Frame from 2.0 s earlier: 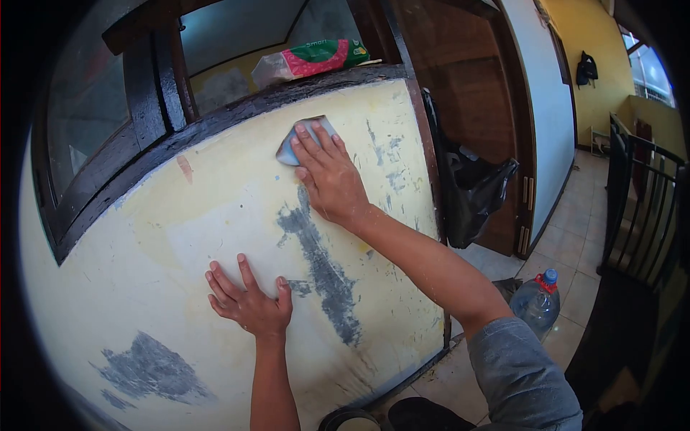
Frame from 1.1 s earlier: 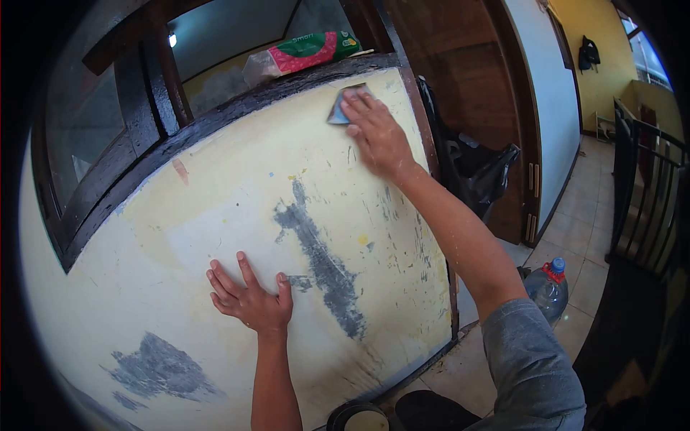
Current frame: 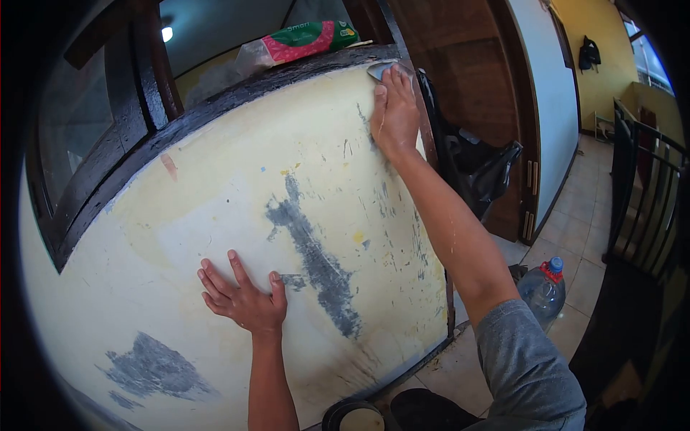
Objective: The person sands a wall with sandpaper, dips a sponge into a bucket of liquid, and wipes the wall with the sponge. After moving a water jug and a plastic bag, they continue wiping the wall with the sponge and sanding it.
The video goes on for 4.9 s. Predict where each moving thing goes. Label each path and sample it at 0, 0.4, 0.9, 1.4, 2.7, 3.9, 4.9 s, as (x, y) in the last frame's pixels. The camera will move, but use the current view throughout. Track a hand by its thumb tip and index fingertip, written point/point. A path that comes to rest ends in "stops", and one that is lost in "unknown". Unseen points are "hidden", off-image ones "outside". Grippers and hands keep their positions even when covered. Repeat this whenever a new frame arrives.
folded blue-grey sandpaper: (386, 73) (325, 94) (305, 104) (392, 75) (321, 125) (381, 79) (416, 213)
right hand: (378, 87)/(384, 71) (316, 118)/(320, 95) (310, 128)/(308, 100) (384, 89)/(389, 72) (327, 150)/(316, 128) (363, 102)/(381, 74) (416, 226)/(415, 205)

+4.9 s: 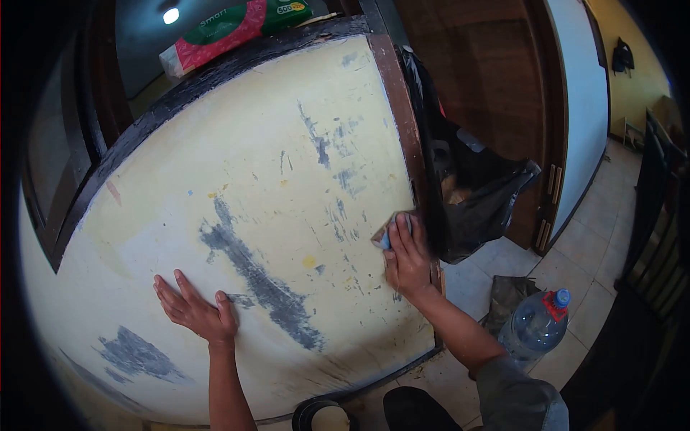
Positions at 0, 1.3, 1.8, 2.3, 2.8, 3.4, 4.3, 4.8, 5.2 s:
folded blue-grey sandpaper: (391, 233) (392, 187) (377, 156) (349, 122) (386, 268) (333, 292) (339, 320) (317, 392) (350, 395)
right hand: (390, 249)/(391, 224) (388, 207)/(393, 177) (371, 182)/(377, 148) (344, 153)/(349, 117) (343, 290)/(388, 259) (295, 318)/(337, 282) (334, 332)/(334, 315) (318, 398)/(314, 391) (346, 401)/(349, 398)

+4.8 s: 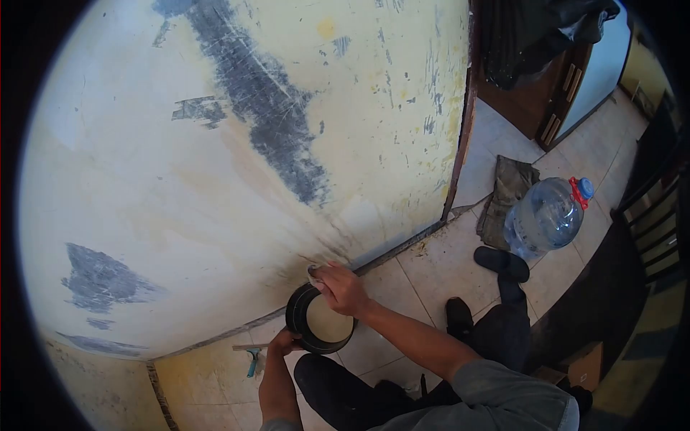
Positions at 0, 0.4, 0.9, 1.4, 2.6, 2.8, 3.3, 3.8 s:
folded blue-grey sandpaper: (317, 274) (353, 276) (426, 268) (452, 293) (451, 282) (452, 284) (447, 284) (445, 284)
black bucket: (321, 318) (331, 317) (401, 291) (454, 269) (447, 274) stops
dark slide sandal: (512, 294) (512, 294) (512, 294) (512, 294) (512, 294) (526, 297) stops
left hand: (302, 335)/(302, 325) (311, 340)/(313, 329) (376, 308)/(378, 295) (431, 291)/(426, 276) (453, 286)/(450, 281) (453, 287)/(450, 282) (449, 287)/(445, 282) (447, 288)/(445, 282)
right hand: (319, 283)/(312, 273) (349, 284)/(351, 280) (418, 272)/(422, 272) (451, 288)/(456, 284) (508, 262)/(510, 250) (502, 293)/(505, 280) (498, 229)/(499, 230) (508, 229)/(508, 238)

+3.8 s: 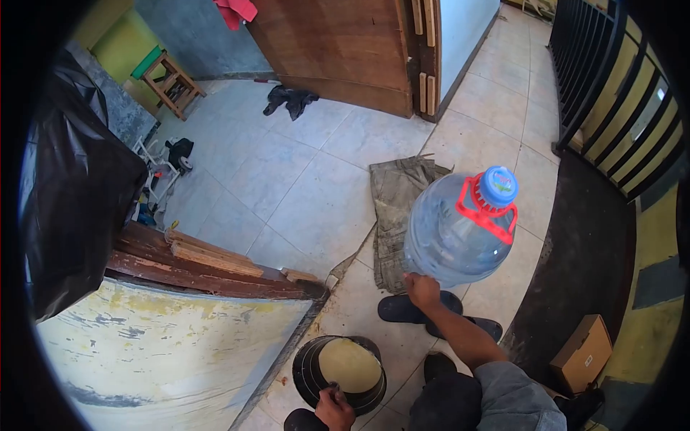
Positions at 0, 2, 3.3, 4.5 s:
clear water jug with blue cap and red handle: (460, 227) (475, 94) stops
black plastic bag: (75, 189) (75, 189) (75, 189) (94, 44)
olive-grey cloth: (397, 218) (417, 206) (459, 179) (459, 179)
left hand: (338, 394)/(332, 390) (334, 388)/(333, 389) (348, 388)/(341, 385) (335, 387)/(326, 376)
right hand: (405, 274)/(413, 280) (434, 198)/(447, 189) (373, 242)/(372, 221) unknown

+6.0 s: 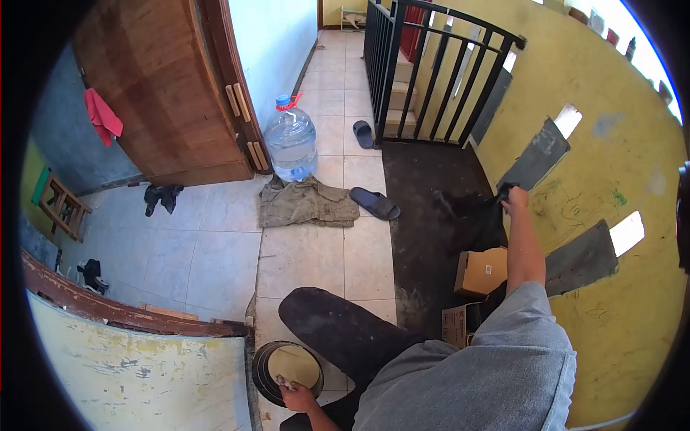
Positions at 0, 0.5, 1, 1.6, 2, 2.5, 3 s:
folded blue-grey sandpaper: (285, 383) (287, 382) (284, 383) (285, 364) (285, 351) (286, 336) (283, 286)
black bucket: (288, 373) (288, 373) (290, 370) (296, 370) (293, 371) (282, 343) (281, 282)
black plastic bag: (474, 219) (499, 222) (499, 222) hidden hidden hidden hidden
left hand: (293, 384)/(282, 386) (294, 384)/(284, 381) (292, 387)/(286, 383) (296, 370)/(295, 372) (293, 361)/(295, 367) (283, 334)/(288, 334) (285, 287)/(286, 291)
right hand: (512, 186)/(511, 186) (466, 207)/(468, 206) (268, 356)/(258, 348) (274, 347)/(273, 343) (274, 347)/(272, 343) (287, 320)/(287, 315) (270, 258)/(270, 252)

